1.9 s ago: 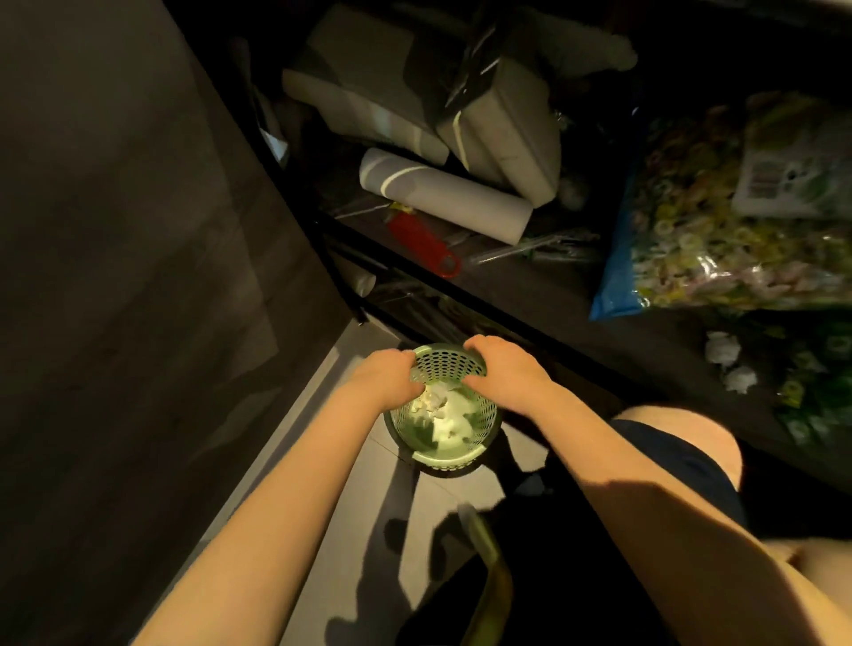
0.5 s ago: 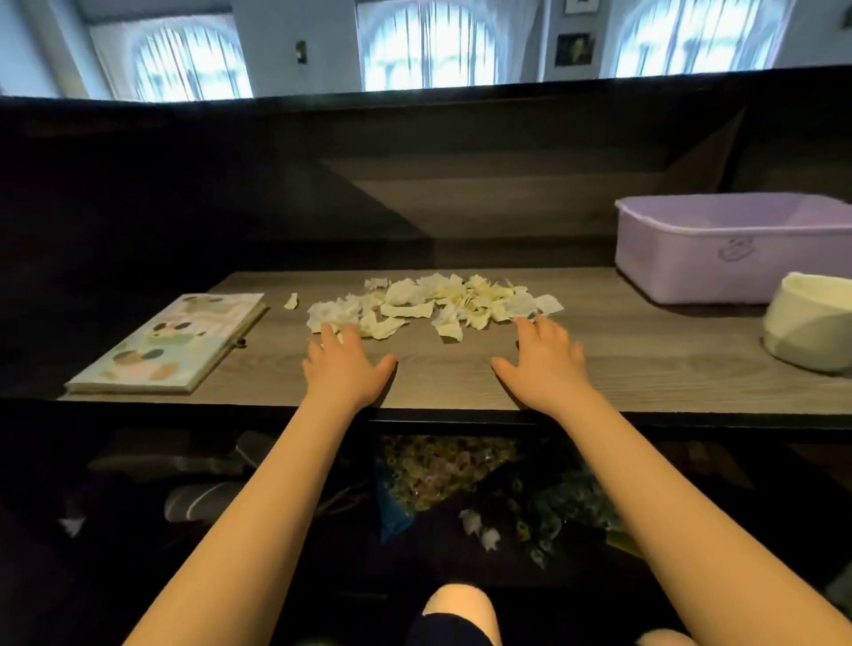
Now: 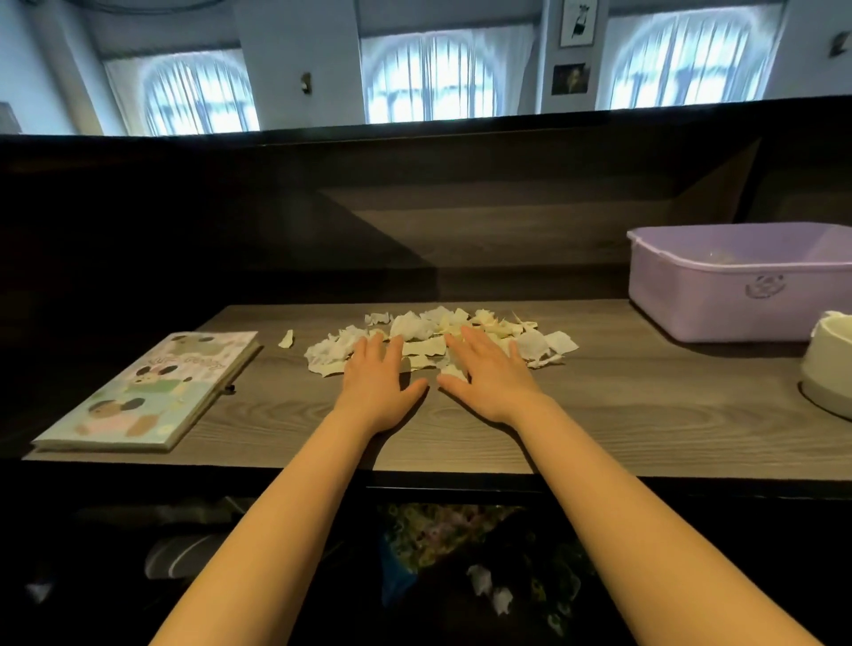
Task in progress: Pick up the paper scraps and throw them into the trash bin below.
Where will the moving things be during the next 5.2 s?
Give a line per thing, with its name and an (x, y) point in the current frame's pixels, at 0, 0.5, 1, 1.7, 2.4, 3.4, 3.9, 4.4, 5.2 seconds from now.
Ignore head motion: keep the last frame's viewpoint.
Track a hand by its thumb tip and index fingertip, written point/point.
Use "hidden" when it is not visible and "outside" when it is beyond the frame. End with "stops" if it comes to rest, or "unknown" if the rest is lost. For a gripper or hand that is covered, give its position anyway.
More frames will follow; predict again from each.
bunch of pale paper scraps: (389, 349) (407, 370) (408, 372) (373, 350) (306, 383) outside hidden hidden hidden
bunch of white and yellow paper scraps: (451, 365) (458, 369) (459, 372) (501, 357) (431, 374) outside outside outside hidden
left hand: (425, 376)/(398, 330) (420, 373)/(412, 364) (421, 374)/(416, 363) (383, 341)/(387, 338) (322, 358)/(336, 360) outside outside outside outside
right hand: (438, 373)/(445, 330) (452, 378)/(440, 366) (440, 374)/(442, 365) (497, 313)/(487, 329) (418, 315)/(416, 342) outside outside outside outside

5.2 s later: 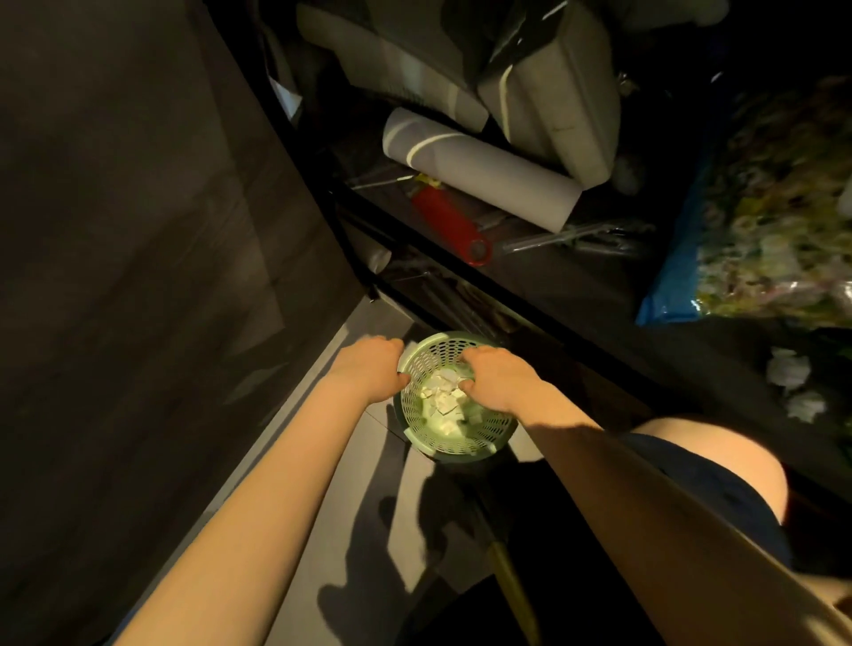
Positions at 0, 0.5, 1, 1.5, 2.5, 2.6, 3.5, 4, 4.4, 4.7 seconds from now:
left hand: (409, 372)/(397, 348) (426, 365)/(409, 326) (616, 221)/(566, 125) unknown
right hand: (459, 380)/(460, 354) (505, 374)/(502, 337) outside/(820, 133) unknown

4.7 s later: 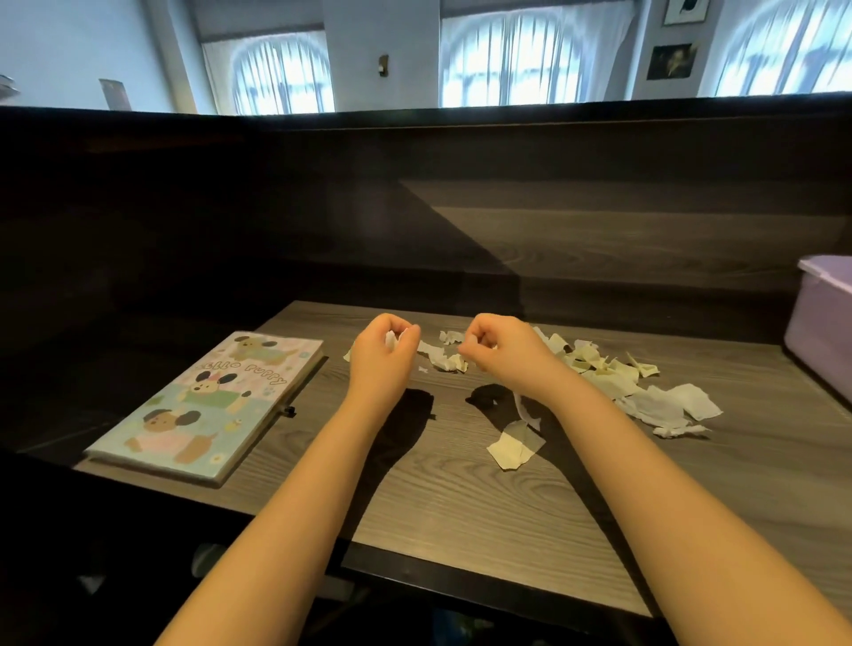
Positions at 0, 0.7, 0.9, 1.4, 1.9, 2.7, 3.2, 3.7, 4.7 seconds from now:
bunch of white paper scraps: (391, 341) (105, 435) (13, 574) outside outside hidden hidden hidden hidden
small bunch of white paper strips: (523, 408) (353, 572) outside outside outside hidden hidden hidden hidden
left hand: (416, 324)/(418, 336) (156, 398)/(160, 421) (58, 537)/(67, 557) outside outside outside outside outside (229, 505)/(220, 434)
right hand: (454, 341)/(459, 348) (256, 403)/(263, 419) (156, 536)/(161, 568) outside outside outside outside outside (316, 523)/(312, 456)

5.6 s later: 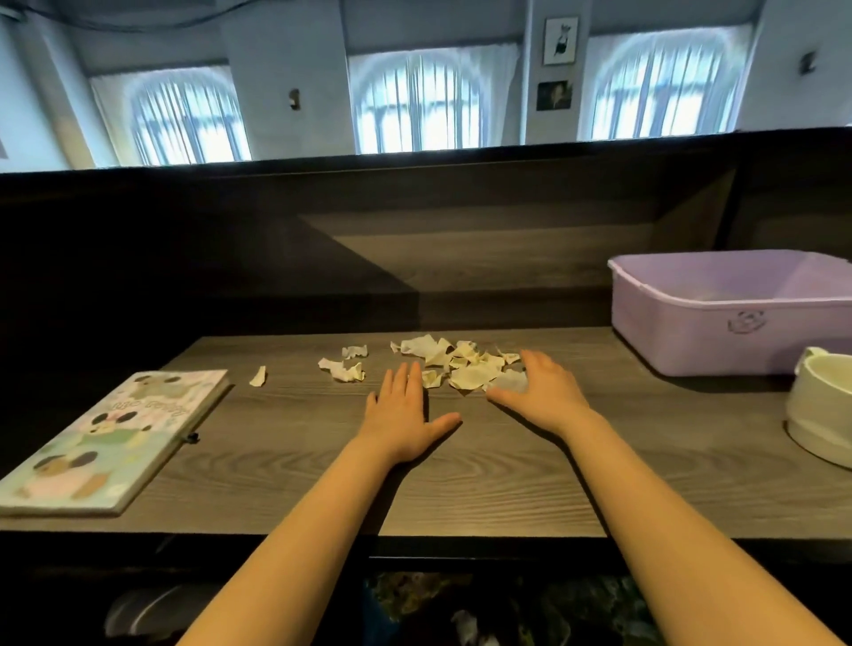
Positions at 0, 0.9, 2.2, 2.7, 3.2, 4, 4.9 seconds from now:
bunch of yellow paper scraps: hidden (427, 370) (407, 349) (166, 441) outside outside hidden
bunch of large white and yellow paper scraps: (509, 382) (512, 357) (515, 319) (301, 406) outside outside outside
left hand: (459, 412)/(417, 357) (433, 368)/(426, 385) (418, 342)/(419, 364) (246, 387)/(233, 435) outside outside outside
right hand: (483, 390)/(517, 351) (512, 345)/(518, 373) (514, 311)/(511, 333) (343, 369)/(352, 406) (156, 613)/outside outside outside

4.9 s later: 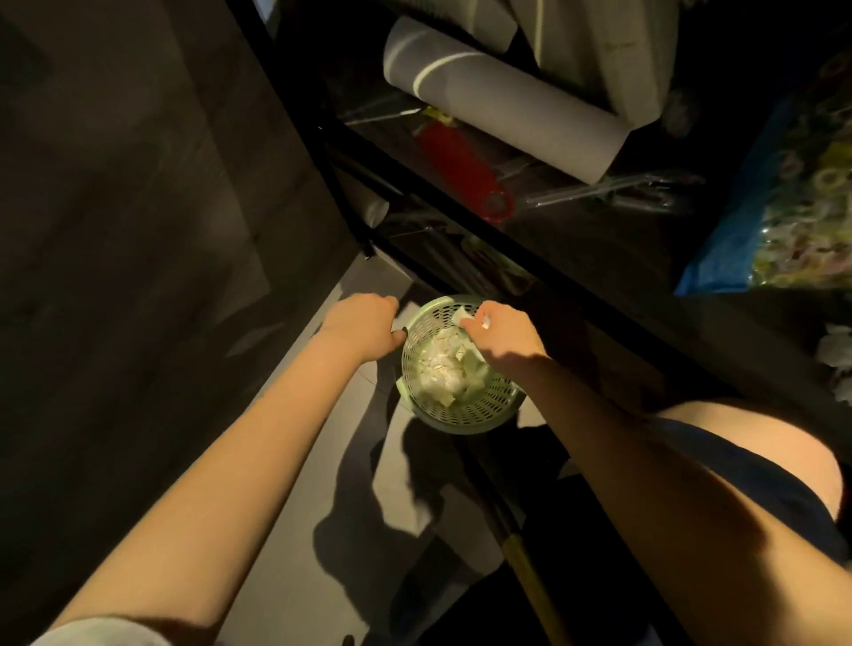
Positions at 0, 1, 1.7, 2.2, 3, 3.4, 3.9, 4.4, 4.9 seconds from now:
left hand: (403, 328)/(389, 307) (414, 351)/(398, 326) (437, 373)/(411, 279) unknown
right hand: (462, 317)/(476, 328) (459, 361)/(466, 314) (557, 408)/(560, 299) unknown

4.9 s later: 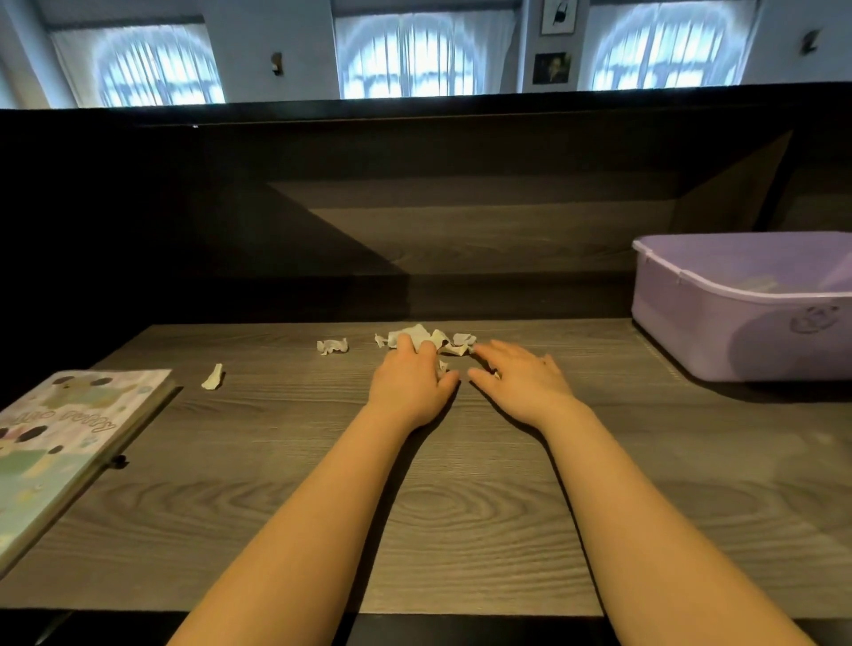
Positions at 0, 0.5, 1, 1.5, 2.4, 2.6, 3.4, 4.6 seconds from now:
small bunch of pale paper scraps: (441, 366) (429, 350) (413, 344) (346, 321) hidden hidden outside hidden
bunch of crumpled yellow paper scraps: (507, 352) (501, 360) hidden hidden hidden hidden outside hidden
left hand: (455, 366)/(431, 351) (430, 351)/(433, 341) (441, 329)/(434, 353) (374, 293)/(377, 323) outside outside outside outside
right hand: (468, 368)/(472, 342) (508, 349)/(492, 349) (488, 313)/(501, 345) (464, 300)/(470, 343) outside outside outside outside

